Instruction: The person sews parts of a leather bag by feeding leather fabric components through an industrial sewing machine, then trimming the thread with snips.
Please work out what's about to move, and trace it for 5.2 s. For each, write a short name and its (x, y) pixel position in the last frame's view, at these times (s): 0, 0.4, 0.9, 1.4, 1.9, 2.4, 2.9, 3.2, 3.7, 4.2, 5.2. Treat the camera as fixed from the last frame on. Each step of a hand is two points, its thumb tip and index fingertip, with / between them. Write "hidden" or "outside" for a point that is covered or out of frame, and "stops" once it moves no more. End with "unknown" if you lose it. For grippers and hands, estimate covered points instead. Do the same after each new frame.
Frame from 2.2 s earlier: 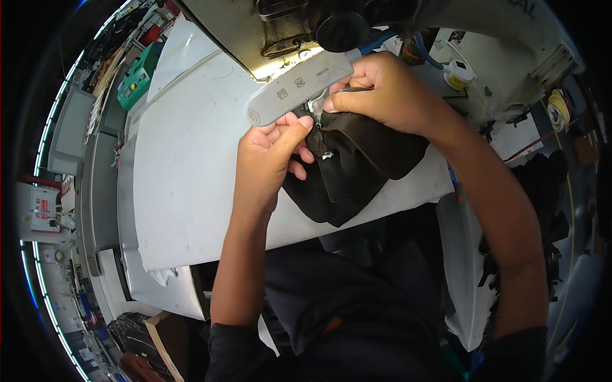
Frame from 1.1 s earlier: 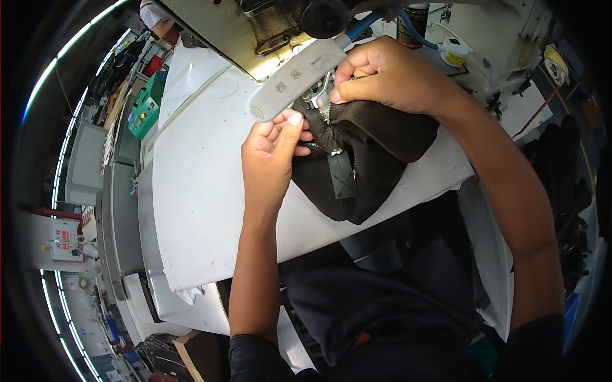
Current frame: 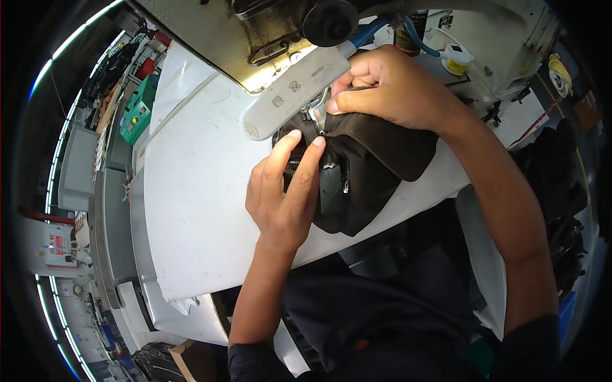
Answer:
left hand: (311, 163)/(320, 143) (327, 159)/(333, 146) (311, 134)/(299, 131) (313, 131)/(301, 129) (315, 129)/(304, 131) (308, 125)/(303, 127) (309, 132)/(299, 125) (311, 130)/(302, 125) (306, 131)/(296, 122) (320, 163)/(322, 136) (318, 158)/(320, 134)
right hand: (336, 109)/(341, 105) (337, 103)/(354, 104) (340, 107)/(351, 107) (337, 108)/(350, 107) (335, 107)/(351, 106) (333, 102)/(353, 101) (336, 102)/(342, 95) (334, 96)/(349, 98) (335, 97)/(344, 94) (344, 94)/(356, 95) (351, 84)/(350, 91)

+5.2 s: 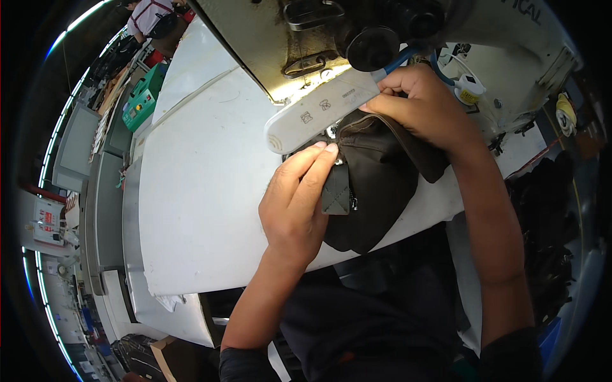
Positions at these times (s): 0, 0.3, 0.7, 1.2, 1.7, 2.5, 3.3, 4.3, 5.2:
left hand: (325, 172)/(332, 149) (321, 172)/(329, 147) (320, 176)/(330, 147) (329, 171)/(330, 145) (326, 175)/(330, 140) (323, 170)/(328, 142) (334, 163)/(320, 141) (305, 137)/(307, 128) (309, 133)/(308, 125)
right hand: (366, 103)/(364, 109) (369, 104)/(366, 108) (370, 104)/(367, 107) (371, 102)/(368, 106) (369, 100)/(364, 102) (369, 102)/(367, 103) (366, 98)/(363, 98) (355, 127)/(384, 139) (356, 118)/(386, 123)

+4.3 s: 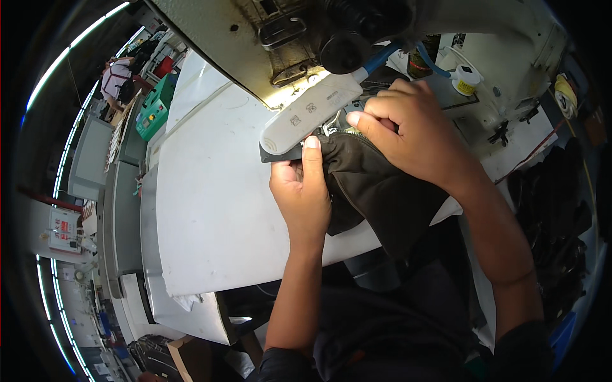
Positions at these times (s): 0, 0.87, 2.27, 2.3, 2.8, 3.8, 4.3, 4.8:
dark brown bag with plaid lining: (373, 183) (378, 177) (383, 171) (382, 170) (353, 157) (350, 173) (328, 183) (340, 190)
blue thread snips: hidden hidden (473, 183) (473, 183) (473, 183) (473, 183) (473, 183) (469, 169)
left hand: (309, 138)/(310, 129) (311, 135)/(311, 127) (303, 138)/(302, 125) (301, 139)/(301, 126) (276, 137)/(281, 131) (275, 179)/(271, 167) (252, 203)/(241, 186) (300, 205)/(273, 195)
right hand: (355, 126)/(384, 135) (356, 117)/(386, 120) unknown

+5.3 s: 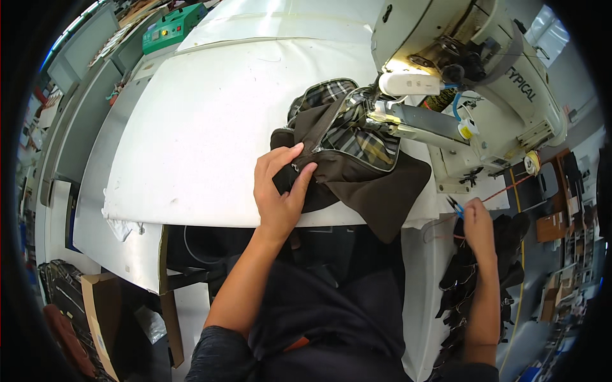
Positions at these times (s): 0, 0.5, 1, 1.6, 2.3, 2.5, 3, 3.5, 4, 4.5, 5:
dark brown bag with plaid lining: (346, 155) (344, 153) (333, 152) (335, 156) (267, 159) (271, 172) (285, 172) (279, 184) (269, 182) (273, 188) (288, 203)
blue thread snips: (456, 207) (422, 207) hidden hidden (439, 196) (439, 194) (437, 188) (441, 201) stops
orange braided cord: (499, 192) (467, 182) (482, 183) (495, 184) (497, 201) (494, 200) (484, 199) stops
left hand: (311, 168)/(299, 147) (315, 169)/(301, 147) (311, 168)/(298, 148) (306, 168)/(294, 150) (178, 157)/(181, 148) (185, 195)/(186, 188) (220, 202)/(228, 191) (222, 204)/(230, 192) (221, 217)/(196, 184) (199, 222)/(171, 189) (218, 199)/(209, 193)
right hand: (465, 205)/(464, 206) (439, 194)/(410, 229) (359, 155)/(356, 128) (344, 155)/(345, 135) (437, 200)/(440, 188) (434, 197)/(434, 187) (439, 195)/(442, 186) (267, 163)/(270, 170) (219, 166)/(231, 180) (346, 245)/(322, 257) (326, 253)/(312, 249)

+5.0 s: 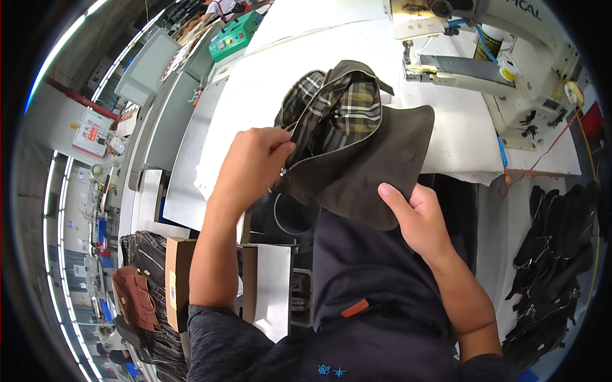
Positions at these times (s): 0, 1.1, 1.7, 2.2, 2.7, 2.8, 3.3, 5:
dark brown bag with plaid lining: (349, 145) (348, 147) (355, 150) (355, 142) (299, 179) (273, 180) outside hidden
left hand: (292, 146)/(286, 144) (344, 172)/(333, 159) (350, 162)/(338, 160) (344, 157)/(339, 163) (266, 194)/(263, 198) (239, 172)/(237, 176) (322, 71)/(303, 64) unknown
right hand: (383, 187)/(373, 188) (383, 179)/(385, 141) (376, 181)/(369, 149) (389, 176)/(389, 143) (369, 244)/(359, 200) (390, 227)/(387, 199) (455, 267)/(463, 248) (580, 206)/(577, 210)

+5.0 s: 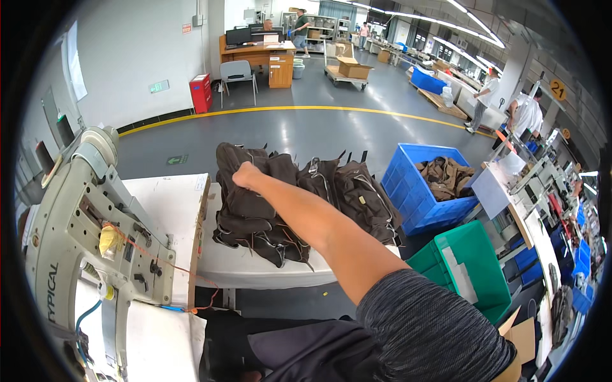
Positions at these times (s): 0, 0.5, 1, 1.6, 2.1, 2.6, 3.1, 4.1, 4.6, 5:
dark brown bag with zippered pocket and yellow tag: (241, 186) (253, 119) outside outside outside outside outside outside stops
orange braided cord: (177, 267) (177, 267) (177, 267) (177, 267) (167, 297) (212, 233) (178, 255) stops
right hand: (235, 176)/(239, 178) (262, 84)/(252, 86) unknown

